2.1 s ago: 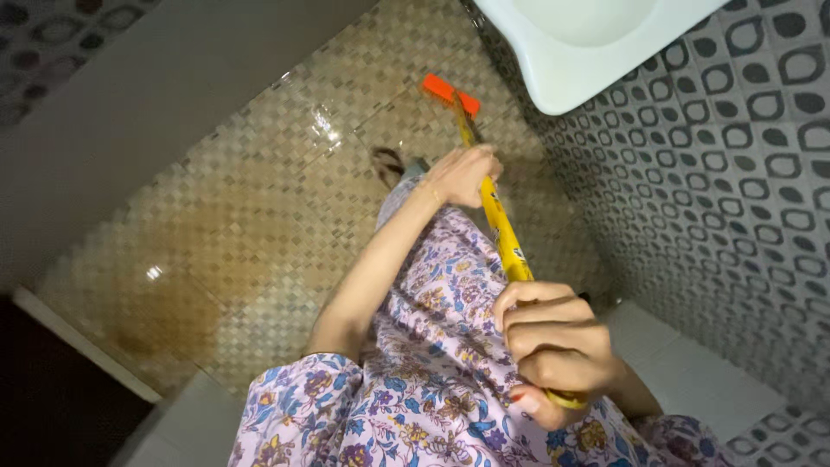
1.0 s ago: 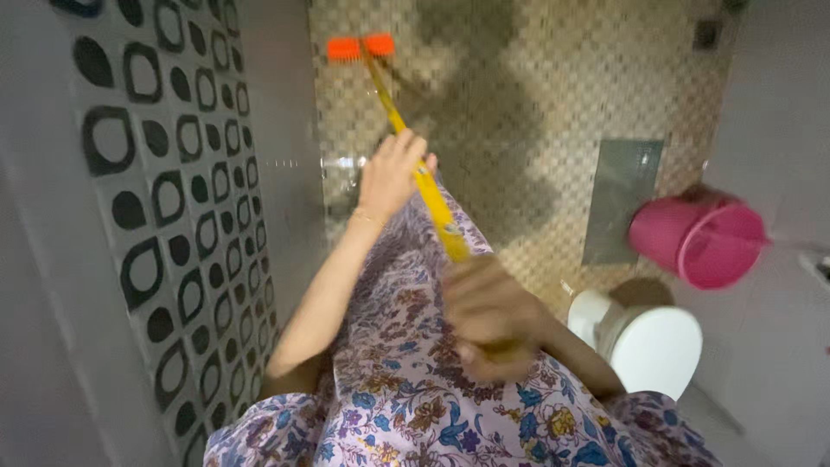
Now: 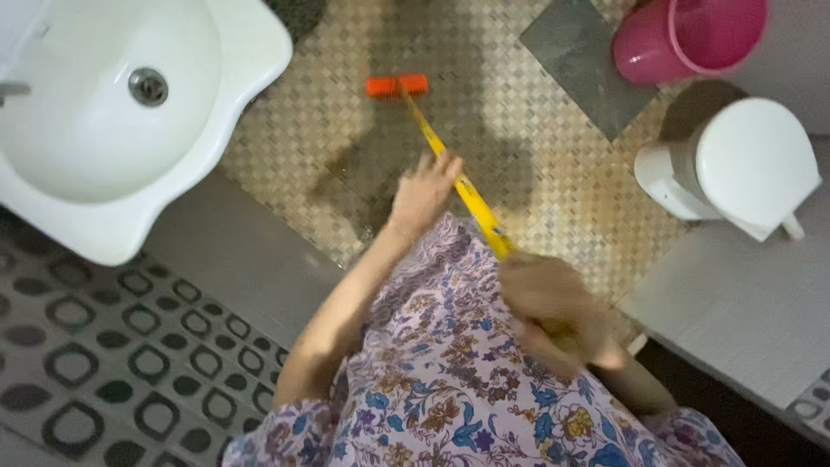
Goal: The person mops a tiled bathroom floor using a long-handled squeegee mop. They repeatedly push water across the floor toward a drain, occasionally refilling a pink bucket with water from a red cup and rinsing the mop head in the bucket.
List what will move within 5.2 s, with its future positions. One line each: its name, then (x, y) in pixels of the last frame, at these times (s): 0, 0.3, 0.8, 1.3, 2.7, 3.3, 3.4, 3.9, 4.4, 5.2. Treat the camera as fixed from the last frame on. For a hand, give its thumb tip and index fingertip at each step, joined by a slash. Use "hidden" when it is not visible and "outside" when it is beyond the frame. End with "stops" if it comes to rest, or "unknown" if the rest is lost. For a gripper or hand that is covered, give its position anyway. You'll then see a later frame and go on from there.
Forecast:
yellow-handled floor mop with orange brush head: (464, 189) (405, 72) (296, 79) (301, 0) outside outside outside outside (332, 26) outside
left hand: (448, 193)/(454, 160) (421, 144)/(424, 108) (342, 201)/(368, 155) (347, 102)/(348, 50) (331, 59)/outside (305, 42)/outside (299, 37)/outside (310, 57)/outside (337, 128)/(353, 107) outside
right hand: (515, 315)/(540, 324) (402, 200)/(415, 204) (343, 224)/(357, 211) (318, 82)/(330, 108) (265, 23)/(268, 46) outside/(170, 11) outside/(178, 17) (144, 13)/(184, 42) (286, 166)/(295, 169) (518, 112)/(527, 119)

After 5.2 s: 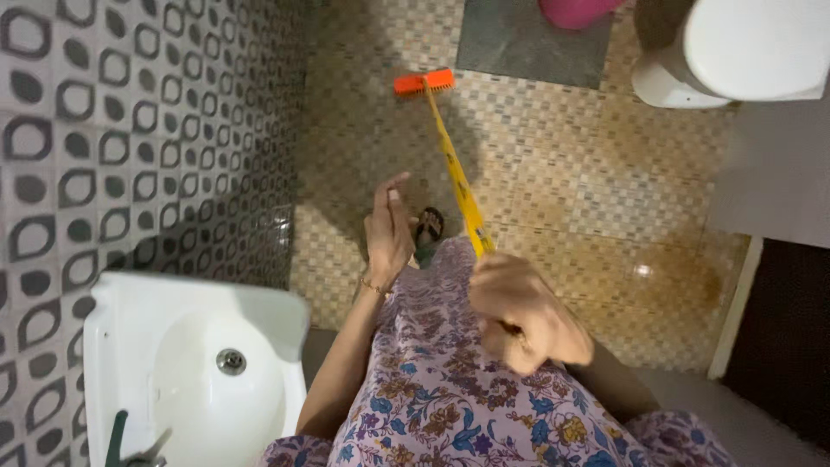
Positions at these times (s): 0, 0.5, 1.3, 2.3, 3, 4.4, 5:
yellow-handled floor mop with orange brush head: (464, 195) (462, 58) outside (543, 96) (611, 176) (552, 162) (676, 82)
left hand: (398, 195)/(405, 176) (404, 140)/(423, 143) (442, 39)/(467, 6) (503, 114)/(515, 107) (580, 235)/(602, 230) (510, 239)/(527, 260) (613, 116)/(634, 110)
right hand: (490, 316)/(500, 322) (461, 168)/(467, 179) (487, 49)/(488, 72) (582, 188)/(576, 202) (699, 379)/(680, 351) (623, 330)/(592, 319) (765, 151)/(704, 151)

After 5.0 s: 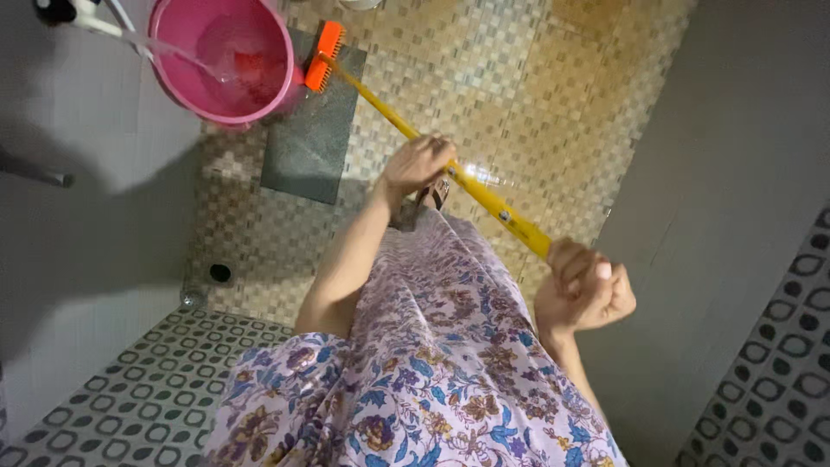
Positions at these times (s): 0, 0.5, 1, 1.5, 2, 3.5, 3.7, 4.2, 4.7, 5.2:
yellow-handled floor mop with orange brush head: (458, 174) (602, 235) (611, 190) (567, 92) (568, 61) outside outside outside outside outside
left hand: (452, 171)/(452, 155) (574, 224)/(589, 221) (570, 183)/(605, 161) (533, 170)/(544, 155) (544, 174)/(530, 159) (661, 32)/(690, 11) (694, 90)/(689, 77) (708, 66)/(696, 60) (818, 78)/(814, 81) outside
right hand: (607, 265)/(581, 293) outside/(778, 349) (753, 352)/(732, 345) (613, 248)/(596, 252) (569, 218)/(548, 234) (707, 23)/(694, 50) (819, 77)/(812, 123) (782, 64)/(765, 102) outside outside

